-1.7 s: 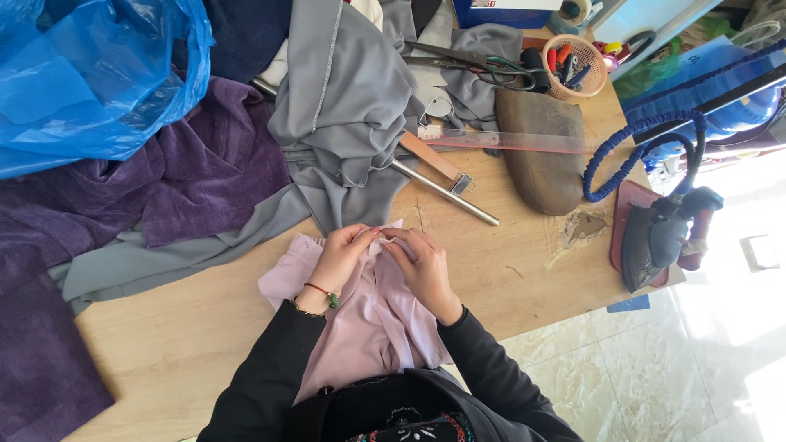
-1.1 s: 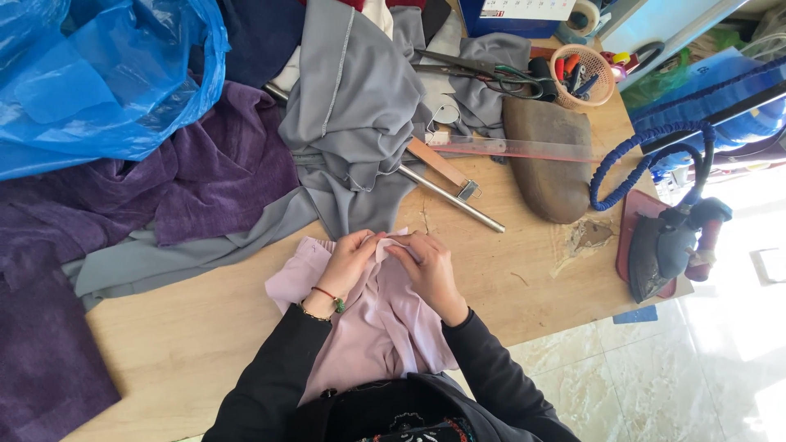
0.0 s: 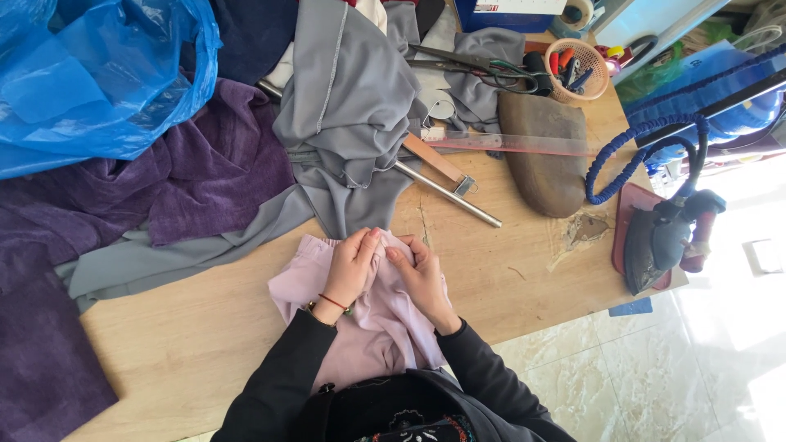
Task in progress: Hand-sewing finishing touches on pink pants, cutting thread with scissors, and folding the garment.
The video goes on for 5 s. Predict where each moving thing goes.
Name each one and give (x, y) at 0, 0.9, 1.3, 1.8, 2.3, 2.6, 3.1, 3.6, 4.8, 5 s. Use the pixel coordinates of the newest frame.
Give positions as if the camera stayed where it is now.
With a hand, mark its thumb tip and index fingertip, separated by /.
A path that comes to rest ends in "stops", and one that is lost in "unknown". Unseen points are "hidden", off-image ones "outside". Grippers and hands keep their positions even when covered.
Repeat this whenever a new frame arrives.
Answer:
pink pants: (375, 319) (373, 327) (372, 330) (369, 239) (350, 233) (369, 259) (424, 336) (412, 326) (374, 411) (371, 408)
brown tailor's pressing ham: (543, 156) (543, 156) (543, 156) (543, 156) (543, 156) (543, 156) (543, 156) (569, 147) (358, 251) (379, 272)
left hand: (373, 233)/(372, 253) (397, 266)/(393, 255) (331, 289)/(313, 280) (257, 118)/(214, 96) unknown
right hand: (387, 248)/(388, 246) (401, 240)/(398, 247) (477, 286)/(481, 286) (527, 60)/(550, 57) (496, 37)/(487, 29) (487, 86)/(493, 83) (556, 196)/(573, 199) (589, 176)/(583, 178) (427, 277)/(421, 259) (446, 408)/(403, 338)

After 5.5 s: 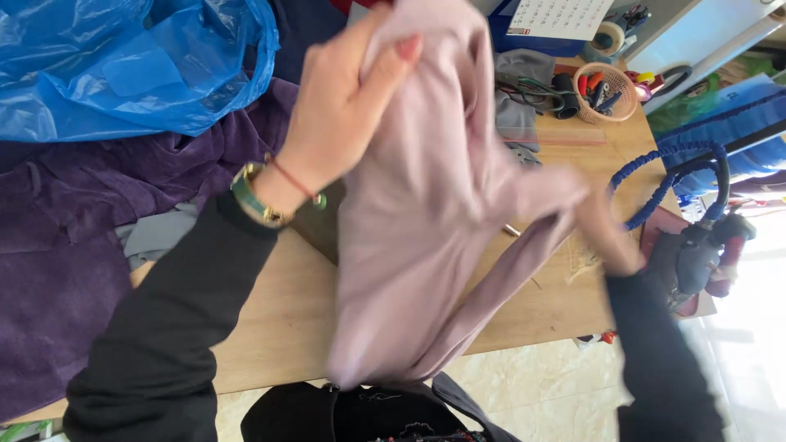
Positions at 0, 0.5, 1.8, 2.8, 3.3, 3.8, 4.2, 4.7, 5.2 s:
pink pants: (424, 203) (450, 159) (432, 139) (439, 153) (447, 216) (458, 196) stops
left hand: (410, 41)/(396, 69) (334, 118)/(312, 105) (345, 195)/(342, 178) (280, 185)/(299, 177) (344, 262)/(325, 236) (415, 248)/(419, 219) (396, 251)/(387, 217) (404, 272)/(398, 235) (434, 276)/(424, 237)
right hand: (514, 101)/(514, 66) (444, 257)/(462, 203) (480, 151)/(499, 115) (491, 129)/(480, 122) (538, 289)/(530, 286) (416, 249)/(415, 223) (473, 236)/(473, 216) (422, 259)/(427, 229) (535, 310)/(554, 290)

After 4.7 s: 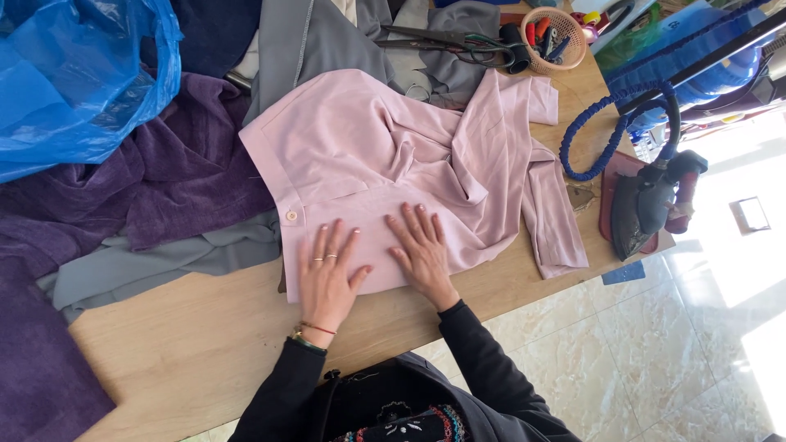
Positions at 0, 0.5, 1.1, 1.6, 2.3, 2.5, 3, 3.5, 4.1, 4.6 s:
purple corduroy pants: (172, 172) (172, 172) (172, 172) (172, 172) (172, 172) (172, 172) (172, 172) (172, 172) (172, 172) (250, 181)
left hand: (372, 266)/(358, 229) (403, 265)/(386, 226) (438, 235)/(429, 202) (441, 229)/(426, 205) (386, 362)/(384, 348) outside outside outside outside outside
right hand: (388, 249)/(388, 216) (508, 278)/(524, 255) (694, 169)/(716, 166) (685, 169)/(713, 152) (395, 298)/(378, 273) (295, 397)/(264, 381) (88, 381)/(90, 355) outside outside (126, 385)/(113, 325)

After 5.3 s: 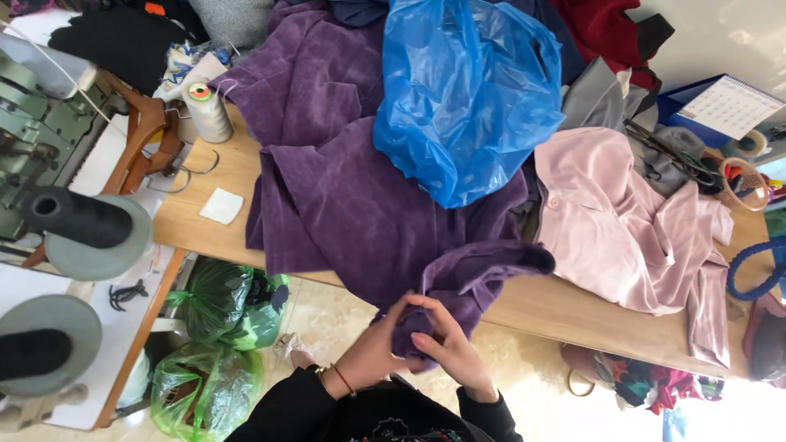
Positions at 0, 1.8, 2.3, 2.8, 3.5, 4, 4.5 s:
purple corduroy pants: (411, 252) hidden hidden outside outside (397, 323) (544, 305)
blue plastic bag: (467, 96) (422, 337) outside outside outside outside outside
right hand: (413, 336)/(408, 300) (530, 222)/(544, 209) (366, 344)/(371, 328) outside/(205, 377) (288, 425)/(296, 380) (618, 381)/(635, 378) outside

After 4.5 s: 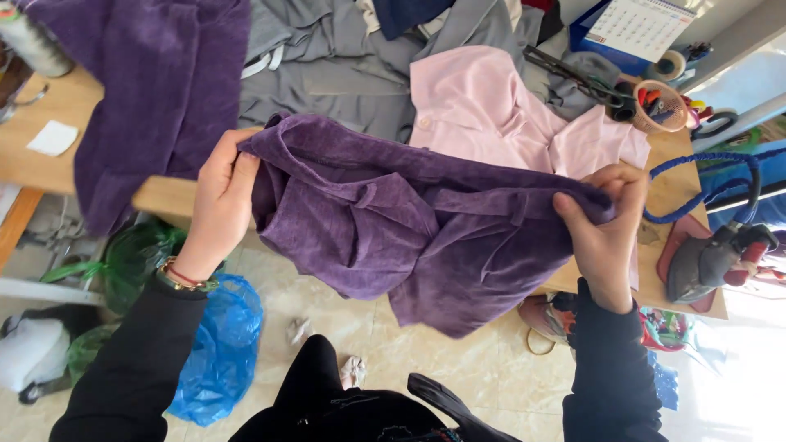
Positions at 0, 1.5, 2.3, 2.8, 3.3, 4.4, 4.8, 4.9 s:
purple corduroy pants: (418, 227) (440, 156) (441, 168) (450, 151) (454, 142) (437, 175) stops
left hand: (248, 147)/(268, 138) (384, 38)/(387, 50) (465, 144)/(470, 140) (490, 102)/(487, 101) (489, 87)/(493, 91) (459, 163)/(455, 156) stops
right hand: (559, 189)/(601, 182) (493, 105)/(493, 100) (499, 103)/(499, 102) (504, 96)/(496, 103) (503, 86)/(496, 95) (440, 192)/(451, 169) (447, 182)/(453, 166) (447, 181)/(453, 166)

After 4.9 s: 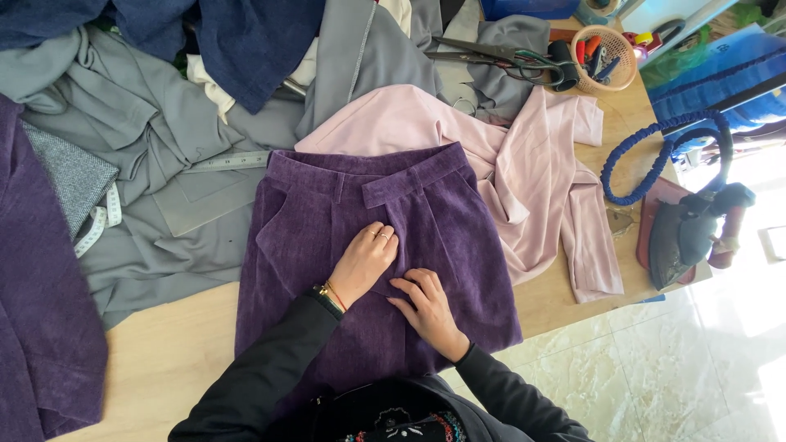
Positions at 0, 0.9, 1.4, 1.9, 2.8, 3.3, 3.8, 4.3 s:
purple corduroy pants: (375, 282) (382, 262) (381, 270) (375, 285) outside outside outside outside
left hand: (395, 246)/(393, 240) (377, 182)/(378, 198) (295, 184)/(269, 167) (288, 172)/(279, 176) outside outside outside outside
right hand: (391, 297)/(392, 279) (390, 294)/(392, 280) (454, 186)/(465, 168) (453, 187)/(461, 180) outside outside outside outside

